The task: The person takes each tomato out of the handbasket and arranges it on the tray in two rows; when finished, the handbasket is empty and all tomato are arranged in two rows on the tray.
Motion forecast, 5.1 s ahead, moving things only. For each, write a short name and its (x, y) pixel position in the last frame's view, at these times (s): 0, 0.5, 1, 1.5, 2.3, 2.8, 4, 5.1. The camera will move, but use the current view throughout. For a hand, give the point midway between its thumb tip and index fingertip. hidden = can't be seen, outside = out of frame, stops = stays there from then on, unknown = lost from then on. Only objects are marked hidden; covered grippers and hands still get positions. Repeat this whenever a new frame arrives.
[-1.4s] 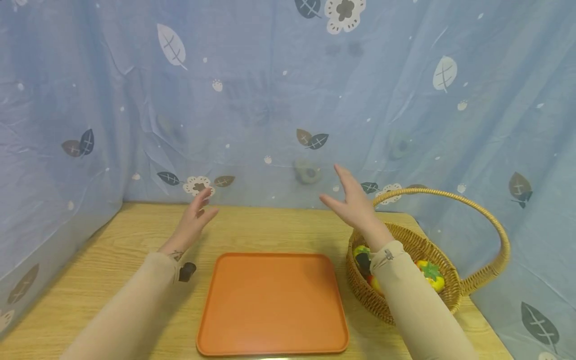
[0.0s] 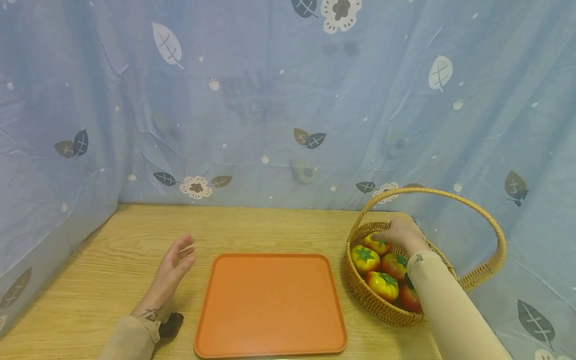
yellow-red tomato: (376, 243) (375, 239) (385, 232) (342, 238) (237, 265) stops
yellow-red tomato: (364, 259) (364, 259) (364, 259) (364, 259) (364, 259) (364, 259) (364, 259) (367, 238)
right hand: (382, 239) (376, 243) (386, 227) (341, 237) (238, 269) (243, 260) (367, 250) (371, 244)

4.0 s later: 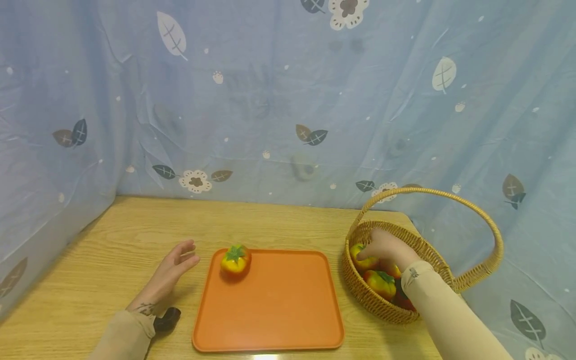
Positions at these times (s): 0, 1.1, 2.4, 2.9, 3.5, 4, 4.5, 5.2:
yellow-red tomato: (364, 256) (367, 236) (278, 261) stops
yellow-red tomato: (393, 268) (393, 268) (393, 268) (393, 268) (393, 268) (391, 263) (389, 262) (383, 241)
right hand: (366, 248) (371, 242) (276, 266) (285, 257) (378, 240) (396, 260) (397, 262) (386, 241)

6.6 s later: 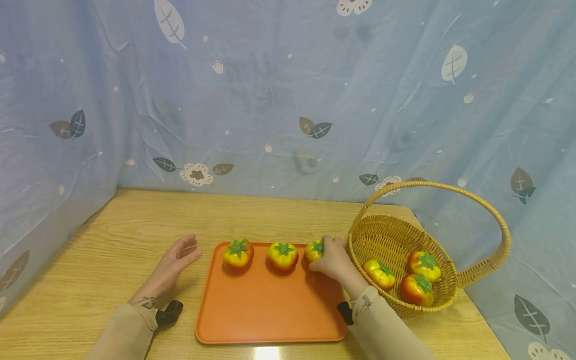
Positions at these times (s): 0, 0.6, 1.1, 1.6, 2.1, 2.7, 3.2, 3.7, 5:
yellow-red tomato: (379, 274) (379, 274) (379, 274) (379, 274) (377, 272) (374, 268) (381, 242) (322, 244) (235, 301)
right hand: (318, 254) (317, 253) (341, 237) (386, 250) (385, 275) (382, 277) (383, 245) (323, 249) (235, 308)

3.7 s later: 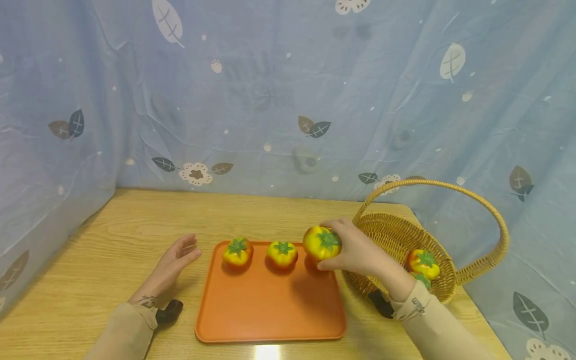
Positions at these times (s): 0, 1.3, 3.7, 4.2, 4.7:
yellow-red tomato: (321, 243) (235, 300) stops
yellow-red tomato: (423, 264) (423, 264) hidden hidden (397, 233)
right hand: (322, 247) (235, 307) unknown

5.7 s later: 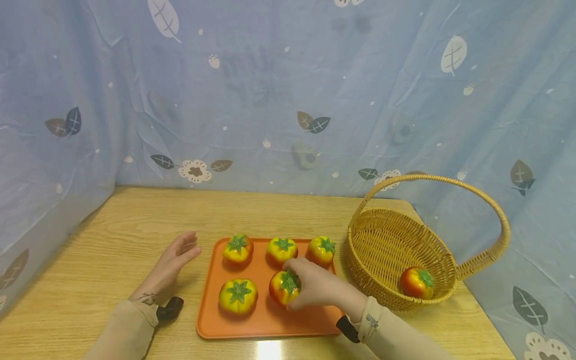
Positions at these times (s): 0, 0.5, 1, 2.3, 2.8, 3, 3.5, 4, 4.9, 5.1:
yellow-red tomato: (417, 283) (417, 283) (417, 283) (415, 282) (413, 283) (412, 281) (400, 259) (373, 236) (321, 289) (320, 290)
right hand: (288, 294) (285, 301) (288, 294) (413, 275) (411, 281) (412, 277) (403, 261) (370, 235) (319, 293) (317, 294)

